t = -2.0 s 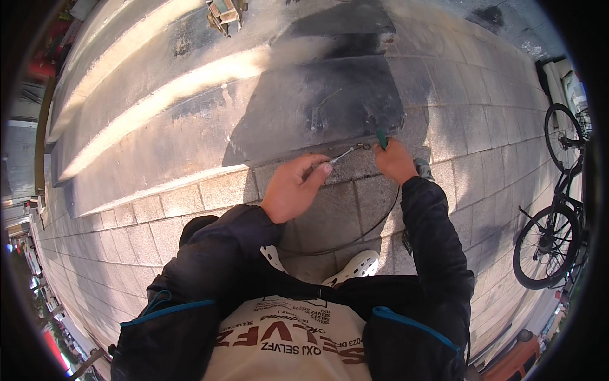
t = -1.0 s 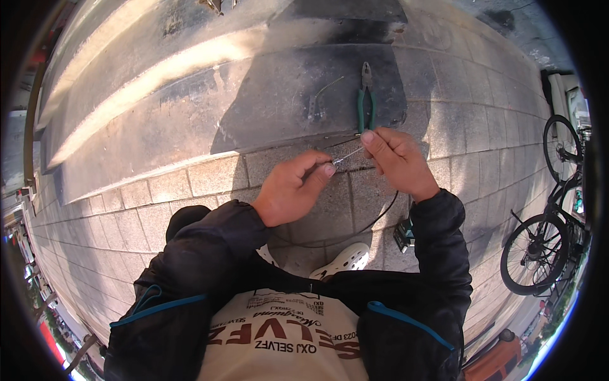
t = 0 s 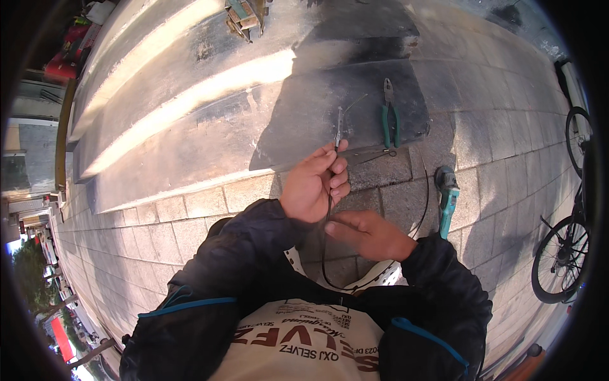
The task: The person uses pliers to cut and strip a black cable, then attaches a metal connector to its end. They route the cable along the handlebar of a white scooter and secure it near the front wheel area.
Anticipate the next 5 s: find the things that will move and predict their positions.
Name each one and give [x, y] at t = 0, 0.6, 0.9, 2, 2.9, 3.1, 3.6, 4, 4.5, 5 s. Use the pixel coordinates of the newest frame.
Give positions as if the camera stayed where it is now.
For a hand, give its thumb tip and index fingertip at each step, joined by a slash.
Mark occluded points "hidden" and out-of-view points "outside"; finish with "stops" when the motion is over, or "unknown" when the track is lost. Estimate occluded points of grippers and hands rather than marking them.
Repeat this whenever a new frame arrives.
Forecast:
black brake cable with metal end: [325, 262] [334, 251] [333, 249] [345, 252] [344, 242] [350, 241] [309, 267] [260, 330] [339, 309] [344, 302]
left hand: [333, 151]/[345, 146] [337, 153]/[344, 128] [334, 153]/[340, 129] [331, 142]/[348, 153] [320, 140]/[336, 147] [318, 145]/[330, 153] [263, 199]/[269, 201] [198, 234]/[208, 241] [176, 296]/[184, 292] [218, 300]/[222, 302]
right hand: [333, 226]/[334, 236] [342, 224]/[339, 238] [340, 224]/[338, 237] [366, 115]/[357, 118] [406, 139]/[405, 150] [383, 187]/[387, 186] [326, 283]/[322, 285] [283, 362]/[287, 357] [327, 329]/[330, 323] [401, 225]/[404, 222]

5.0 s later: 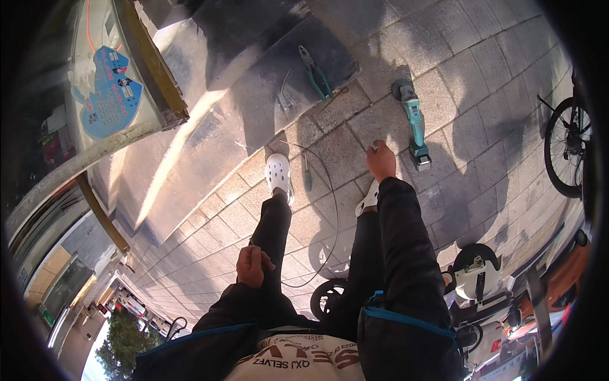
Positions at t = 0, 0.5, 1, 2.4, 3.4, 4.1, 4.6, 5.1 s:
black brake cable with metal end: [337, 224] [299, 205] [316, 219] [232, 353] outside outside outside outside
left hand: [256, 250]/[260, 250] [243, 252]/[248, 250] [253, 237]/[256, 232] [261, 359]/[261, 355] outside outside outside outside
right hand: [371, 148]/[375, 144] [374, 102]/[379, 102] [352, 184]/[347, 189] [226, 357]/[225, 347] outside/[267, 380] outside outside outside

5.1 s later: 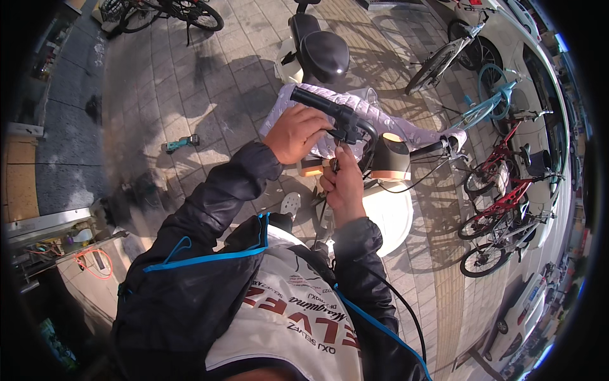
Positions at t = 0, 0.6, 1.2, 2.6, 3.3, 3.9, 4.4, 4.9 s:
black brake cable with metal end: [324, 210] [374, 222] [363, 176] [406, 199] [405, 219] [375, 175] [417, 130] [414, 134]
left hand: [321, 134]/[327, 127] [336, 144]/[334, 128] [336, 145]/[330, 130] [369, 243]/[368, 232] [393, 264]/[388, 267] [345, 197]/[340, 190] [421, 172]/[411, 173] [423, 180]/[417, 172]
right hand: [340, 150]/[336, 141] [362, 166]/[359, 169] [364, 151]/[365, 147] [409, 213]/[406, 209] [415, 213]/[410, 212] [403, 206]/[399, 198] [403, 180]/[401, 176] [402, 179]/[401, 178]

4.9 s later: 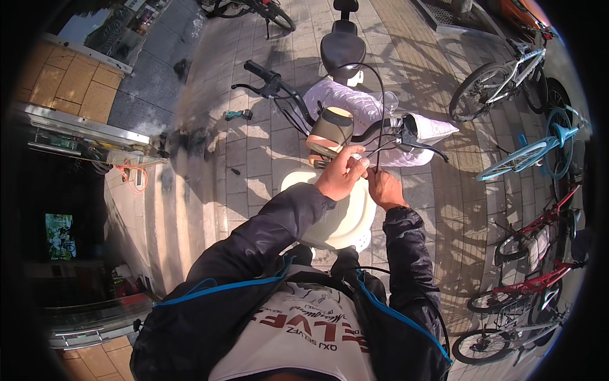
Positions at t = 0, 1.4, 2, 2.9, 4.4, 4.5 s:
black brake cable with metal end: [383, 119] [360, 174] [362, 171] [371, 149] [355, 150] [361, 154]
left hand: [365, 162]/[365, 155] [312, 120]/[312, 128] [281, 96]/[284, 99] [291, 101]/[297, 103] [303, 104]/[309, 111] [302, 103]/[307, 111]
right hand: [372, 174]/[377, 176] [425, 231]/[427, 231] [418, 237]/[421, 236] [408, 209]/[400, 223] [418, 187]/[429, 191] [413, 186]/[426, 188]

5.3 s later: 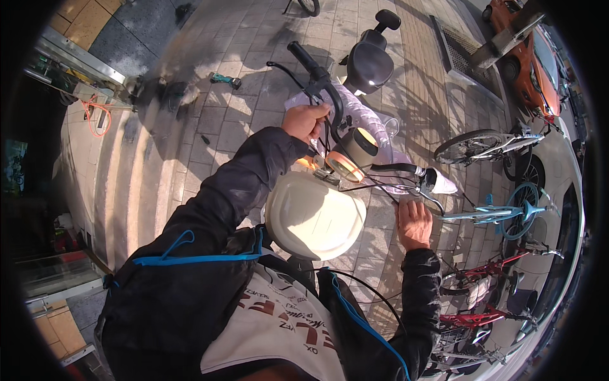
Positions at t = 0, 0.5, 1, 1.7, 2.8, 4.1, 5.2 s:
black brake cable with metal end: [366, 177] [351, 172] [341, 164] [335, 172] [321, 136] stops
left hand: [327, 106]/[325, 115] [328, 106]/[326, 112] [327, 103]/[325, 111] [340, 163]/[338, 159] [308, 168]/[310, 161] [296, 256]/[305, 240] [258, 219]/[259, 212]
right hand: [396, 208]/[402, 206] [360, 205]/[360, 200] [353, 194]/[349, 194] [341, 195]/[335, 206] [360, 187]/[361, 196] [376, 201]/[370, 208] [354, 221]/[352, 225]

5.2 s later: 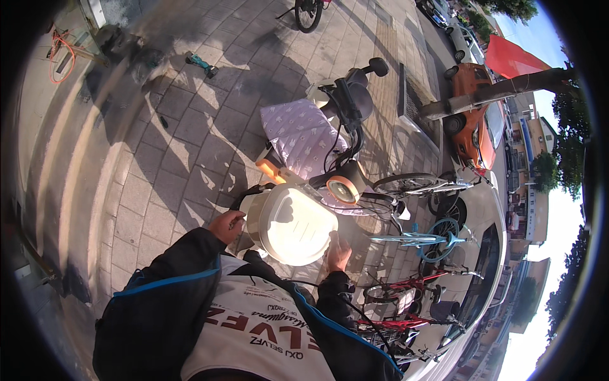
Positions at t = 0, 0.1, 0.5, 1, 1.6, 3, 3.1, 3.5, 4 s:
left hand: [242, 223]/[243, 216] [246, 221]/[247, 213] [278, 206]/[279, 199] [292, 202]/[293, 197] [275, 211]/[277, 209] [258, 244]/[262, 248] [261, 244]/[264, 248] [276, 249]/[281, 253] [296, 282]/[296, 281]
right hand: [336, 232]/[330, 236] [343, 218]/[338, 221] [343, 158]/[344, 158] [344, 158]/[347, 164] [328, 227]/[325, 218] [321, 273]/[315, 276] [324, 273]/[319, 276] [337, 276]/[332, 279] [339, 266]/[334, 269]

